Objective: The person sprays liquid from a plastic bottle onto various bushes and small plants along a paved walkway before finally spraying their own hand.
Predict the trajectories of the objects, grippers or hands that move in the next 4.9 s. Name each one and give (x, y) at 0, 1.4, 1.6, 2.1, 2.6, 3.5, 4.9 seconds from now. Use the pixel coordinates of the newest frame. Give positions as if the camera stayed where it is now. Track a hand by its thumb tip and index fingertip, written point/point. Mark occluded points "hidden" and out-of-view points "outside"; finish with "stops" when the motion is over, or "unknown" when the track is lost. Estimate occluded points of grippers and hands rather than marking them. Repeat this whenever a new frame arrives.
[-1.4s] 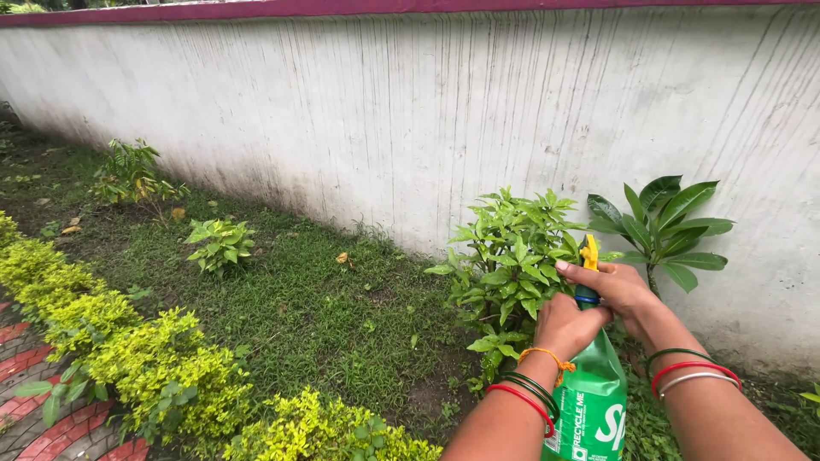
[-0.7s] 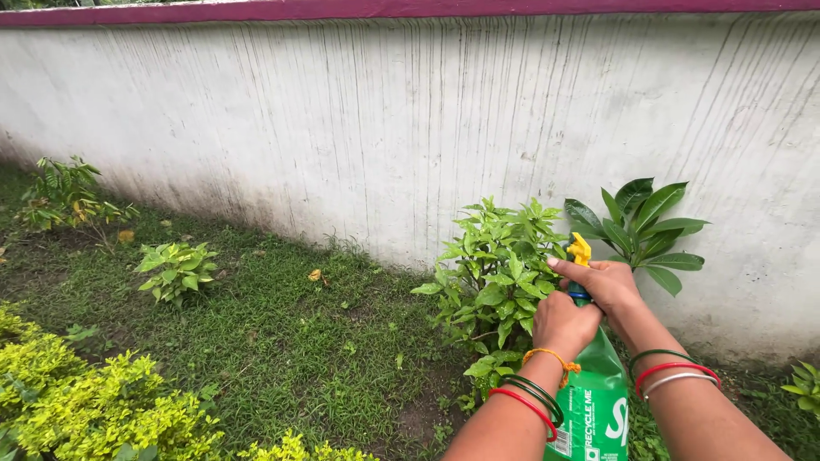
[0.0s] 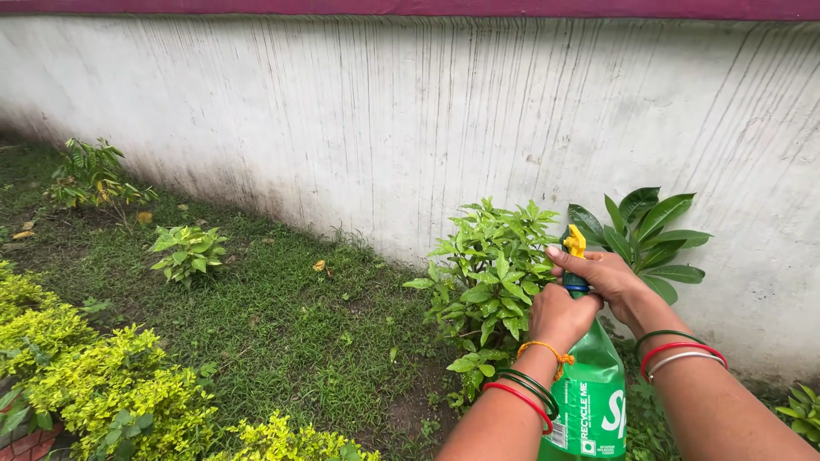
green plastic spray bottle with yellow nozzle: (588, 366) (582, 326) (580, 321) (560, 332) (559, 339) (567, 353) (558, 374)
left hand: (600, 296)/(575, 304) (583, 248)/(563, 247) (579, 242)/(555, 246) (562, 262)/(539, 267) (569, 272)/(542, 277) (581, 286)/(555, 290) (566, 307)/(542, 312)
right hand: (552, 254)/(558, 271) (535, 210)/(548, 227) (529, 205)/(539, 224) (520, 220)/(523, 237) (524, 231)/(527, 248) (535, 245)/(541, 260) (520, 274)/(530, 288)

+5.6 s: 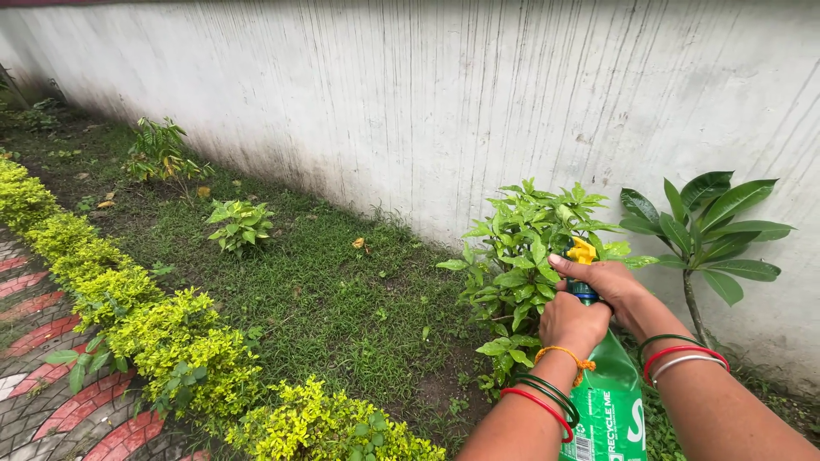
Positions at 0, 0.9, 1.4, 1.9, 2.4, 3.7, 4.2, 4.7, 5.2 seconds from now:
green plastic spray bottle with yellow nozzle: (606, 376) (635, 428) (632, 459) outside outside outside outside outside outside
left hand: (602, 306)/(582, 311) (624, 349)/(600, 351) (627, 370)/(601, 370) (636, 410)/(610, 410) (683, 435)/(651, 434) (728, 458)/(681, 446) outside/(684, 453) outside/(688, 450) (738, 450)/(684, 431)
right hand: (556, 263)/(564, 278) (564, 304)/(582, 319) (562, 316)/(577, 328) (568, 345)/(583, 362) (603, 368)/(621, 384) (646, 382)/(662, 401) (646, 381)/(663, 398) (653, 375)/(675, 390) (652, 362)/(671, 365)

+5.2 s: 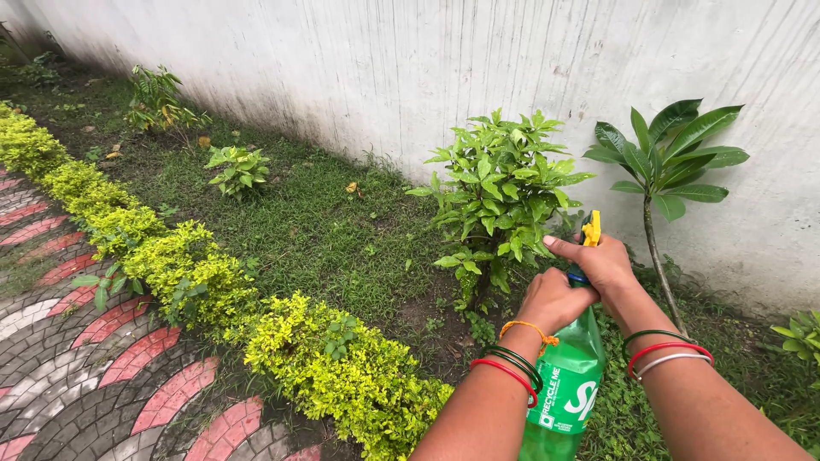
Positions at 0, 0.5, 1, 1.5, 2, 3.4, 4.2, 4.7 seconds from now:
green plastic spray bottle with yellow nozzle: (570, 360) (569, 350) (578, 343) (614, 344) (637, 359) (688, 383) (701, 385) (710, 388)
left hand: (597, 296)/(571, 294) (595, 286)/(572, 286) (605, 276)/(579, 275) (649, 283)/(629, 283) (681, 297)/(660, 294) (733, 315)/(702, 314) (752, 318)/(719, 317) (769, 322)/(731, 318)
right hand: (550, 242)/(572, 248) (549, 232)/(578, 240) (556, 225)/(584, 233) (615, 221)/(647, 235) (656, 231)/(686, 250) (692, 250)/(714, 276) (703, 246)/(732, 253) (709, 249)/(738, 255)

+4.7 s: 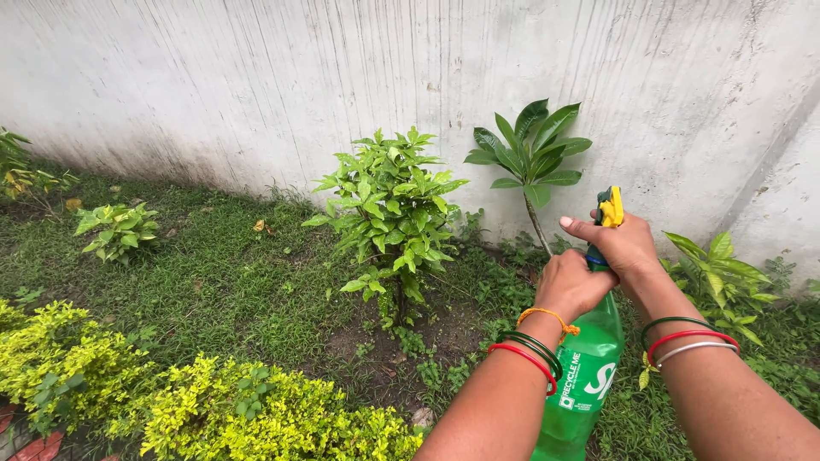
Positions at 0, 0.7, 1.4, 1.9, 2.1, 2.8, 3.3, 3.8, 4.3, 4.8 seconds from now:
green plastic spray bottle with yellow nozzle: (588, 344) (595, 346) (602, 348) (599, 348) (599, 349) (596, 355) (588, 352) (651, 333) (743, 364) outside
left hand: (616, 277)/(593, 279) (612, 278)/(592, 280) (625, 283)/(603, 284) (631, 281)/(597, 281) (623, 281)/(595, 281) (623, 287)/(597, 290) (619, 286)/(591, 288) (676, 243)/(641, 249) (778, 268)/(730, 268) outside
right hand: (566, 223)/(590, 223) (573, 227)/(598, 237) (577, 228)/(601, 229) (573, 231)/(601, 242) (575, 229)/(614, 251) (567, 237)/(597, 249) (564, 228)/(596, 244) (602, 191)/(624, 204) (690, 202)/(711, 213) outside

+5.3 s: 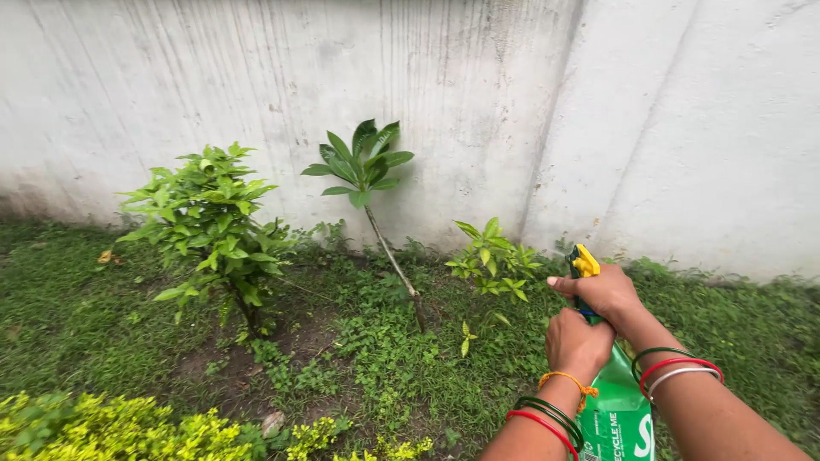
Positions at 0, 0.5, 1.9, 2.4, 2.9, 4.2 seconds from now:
green plastic spray bottle with yellow nozzle: (612, 389) (639, 402) (660, 398) (659, 389) (658, 381) (720, 440)
left hand: (610, 319)/(594, 328) (636, 328)/(617, 327) (665, 334)/(640, 338) (661, 330)/(634, 333) (663, 320)/(637, 327) (725, 385)/(685, 385)
right hand: (552, 284)/(578, 298) (586, 293)/(618, 310) (606, 300)/(628, 315) (603, 295)/(621, 312) (601, 282)/(623, 300) (633, 343)/(647, 349)

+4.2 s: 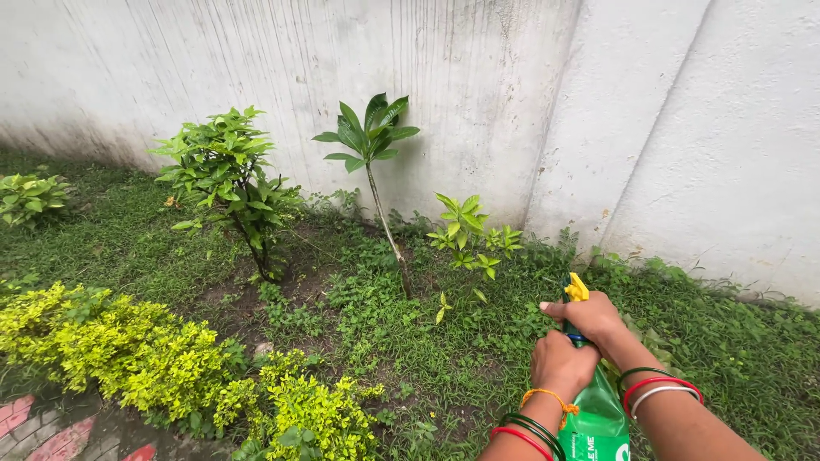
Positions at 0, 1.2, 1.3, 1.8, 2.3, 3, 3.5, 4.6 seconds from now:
green plastic spray bottle with yellow nozzle: (594, 403) (543, 397) (539, 396) (533, 383) (526, 380) (518, 382) (519, 396) (560, 410)
left hand: (596, 347)/(570, 348) (550, 334)/(529, 338) (548, 335)/(526, 335) (544, 327)/(523, 328) (540, 326)/(522, 327) (533, 320)/(513, 323) (530, 333)/(511, 332) (570, 341)/(547, 344)
right hand: (543, 308)/(561, 317) (507, 295)/(529, 313) (505, 295)/(523, 307) (498, 283)/(519, 298) (497, 277)/(516, 284) (495, 269)/(522, 297) (493, 278)/(518, 308) (520, 286)/(539, 294)

